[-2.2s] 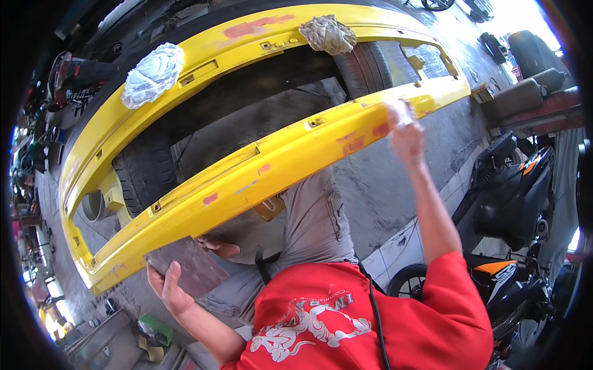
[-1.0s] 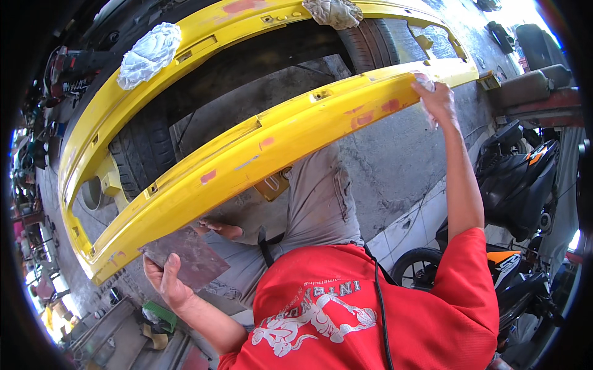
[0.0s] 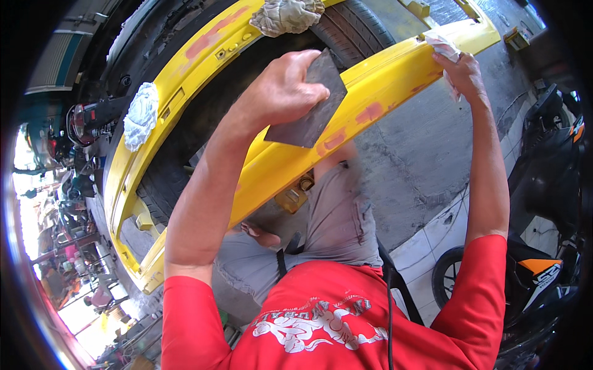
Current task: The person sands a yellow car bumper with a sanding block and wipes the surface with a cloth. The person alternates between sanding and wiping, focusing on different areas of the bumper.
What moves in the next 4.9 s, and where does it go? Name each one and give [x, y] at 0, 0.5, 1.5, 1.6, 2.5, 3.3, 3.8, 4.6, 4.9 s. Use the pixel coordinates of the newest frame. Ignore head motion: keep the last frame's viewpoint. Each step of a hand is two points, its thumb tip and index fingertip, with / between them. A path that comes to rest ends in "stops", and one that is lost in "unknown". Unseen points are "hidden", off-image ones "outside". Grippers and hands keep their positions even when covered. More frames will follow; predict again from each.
flat dark rectangular sanding plate: [309, 102] [345, 90] [372, 73] [382, 73] [168, 171] [139, 236] [164, 265] [208, 220] [206, 222]
white wiping cloth with pink stains: [446, 55] [444, 56] [443, 53] [444, 54] [377, 116] [222, 239] [330, 154] [302, 179] [303, 178]
left hand: [322, 91]/[320, 70] [359, 76]/[358, 40] [391, 54]/[387, 45] [402, 50]/[394, 38] [157, 176]/[154, 147] [138, 249]/[125, 231] [167, 268]/[161, 257] [207, 233]/[206, 221] [203, 238]/[205, 224]
right hand: [433, 53]/[446, 60] [431, 53]/[437, 51] [431, 57]/[438, 56] [432, 54]/[438, 52] [380, 126]/[376, 104] [228, 251]/[200, 243] [329, 162]/[317, 137] [300, 187]/[284, 165] [303, 186]/[285, 165]

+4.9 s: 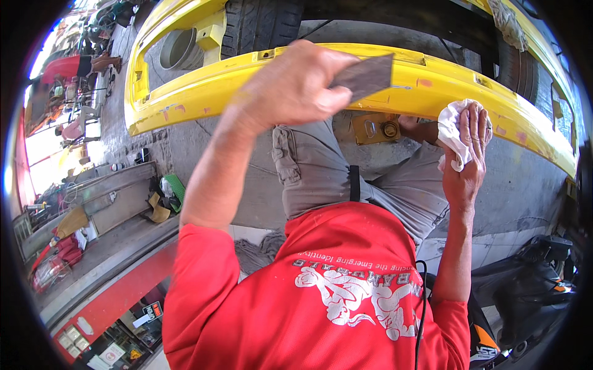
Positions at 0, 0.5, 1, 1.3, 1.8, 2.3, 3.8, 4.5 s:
flat dark rectangular sanding plate: [357, 81] [354, 80] [364, 95] [349, 91] [385, 92] [398, 93] [374, 99] [333, 64]
left hand: [339, 94]/[344, 82] [330, 92]/[342, 80] [347, 105]/[362, 86] [342, 100]/[351, 80] [365, 101]/[369, 86] [378, 100]/[383, 81] [352, 106]/[355, 85] [333, 83]/[332, 68]

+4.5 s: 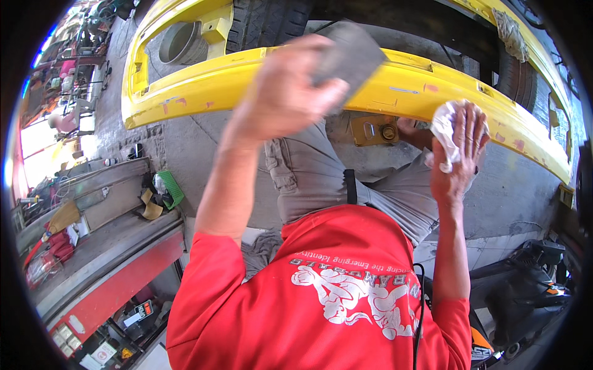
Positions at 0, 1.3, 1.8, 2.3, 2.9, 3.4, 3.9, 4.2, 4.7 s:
flat dark rectangular sanding plate: [345, 65] [294, 100] [376, 90] [378, 101] [395, 90] [414, 103] [412, 104] [376, 79] [391, 96]
white wiping cloth with pink stains: [456, 131] [482, 147] [459, 137] stops
left hand: [343, 83]/[343, 68] [290, 113]/[287, 92] [356, 94]/[385, 75] [353, 100]/[381, 85] [373, 96]/[395, 78] [384, 99]/[406, 86] [385, 103]/[406, 91] [354, 86]/[373, 64] [368, 95]/[389, 77]
right hand: [433, 132]/[457, 104] [468, 154]/[480, 126] [444, 147]/[459, 118] [446, 146]/[459, 116] unknown

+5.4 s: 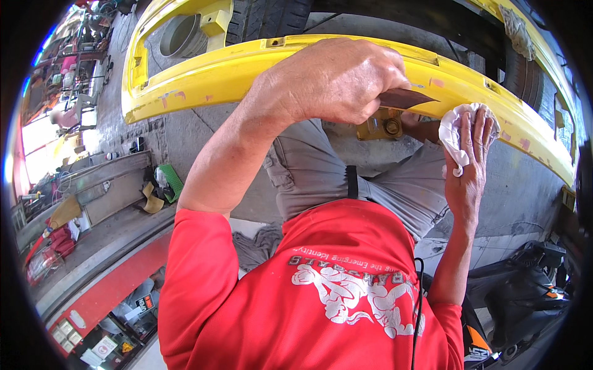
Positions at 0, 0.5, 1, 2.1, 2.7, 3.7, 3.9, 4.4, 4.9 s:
flat dark rectangular sanding plate: [398, 99] [355, 51] [162, 98] [379, 85] [356, 71] [378, 95] [269, 61] [173, 116] [203, 111]
white wiping cloth with pink stains: [466, 133] [473, 133] [281, 93] [465, 148] [463, 145] [464, 146] [470, 163] [272, 93] [473, 139]
left hand: [364, 89]/[386, 74] [342, 69]/[356, 39] [168, 109]/[154, 84] [354, 90]/[371, 70] [346, 74]/[362, 57] [352, 95]/[378, 80] [258, 78]/[264, 39] [180, 130]/[171, 108] [205, 124]/[198, 101]
right hand: [448, 142]/[461, 113] [457, 136]/[472, 105] [249, 116]/[235, 80] [456, 148]/[469, 122] [452, 146]/[467, 121] [453, 149]/[468, 123] [483, 157]/[486, 143] [247, 117]/[230, 85] [457, 149]/[461, 115]

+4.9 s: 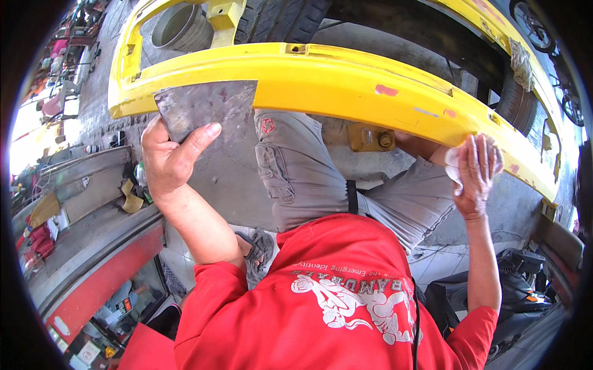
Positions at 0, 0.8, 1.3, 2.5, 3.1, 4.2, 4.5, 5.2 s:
flat dark rectangular sanding plate: [208, 117] [226, 100] [161, 112] [150, 164] [145, 201] [120, 122] [120, 122] [144, 98]
white wiping cloth with pink stains: [471, 164] [475, 165] [422, 141] [248, 94] [138, 99] [343, 119] [340, 119] [338, 119]
left hand: [210, 132]/[203, 104] [224, 117]/[224, 84] [168, 121]/[160, 101] [150, 162]/[145, 161] [141, 200]/[137, 197] [120, 119]/[116, 119] [122, 118]/[117, 116] [144, 97]/[141, 81]
right hand: [455, 172]/[462, 141] [459, 168]/[474, 145] [392, 150]/[406, 116] [233, 114]/[220, 82] [130, 126]/[123, 117] [326, 149]/[316, 117] [324, 147]/[310, 118] [326, 150]/[304, 119]

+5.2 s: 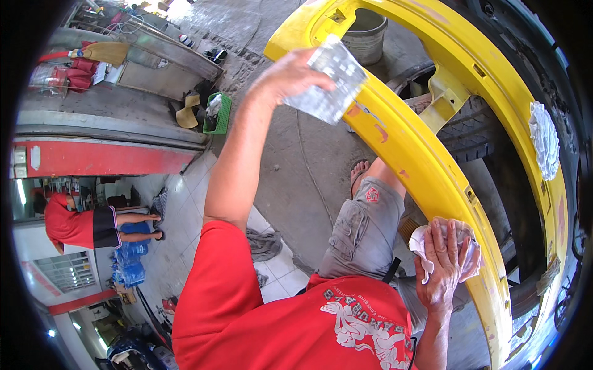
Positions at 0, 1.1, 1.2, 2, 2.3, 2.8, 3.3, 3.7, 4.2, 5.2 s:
flat dark rectangular sanding plate: [326, 81] [293, 122] [296, 121] [466, 196] [484, 216] [485, 237] [482, 218] [491, 189] [512, 232] [491, 329]
white wiping cloth with pink stains: [446, 250] [377, 155] [371, 149] [463, 303] [464, 303] [464, 303] [464, 302] [459, 278] [472, 292] [496, 345]
left hand: [330, 83]/[335, 63] [290, 127]/[290, 92] [292, 126]/[293, 88] [463, 204]/[473, 193] [480, 223]/[488, 221] [484, 234]/[488, 232] [481, 222]/[487, 214] [481, 201]/[496, 177] [506, 239]/[517, 226] [490, 324]/[495, 320]
right hand: [421, 259]/[429, 231] [369, 179]/[377, 146] [357, 161]/[361, 129] [451, 317]/[475, 295] [451, 318]/[474, 294] unknown

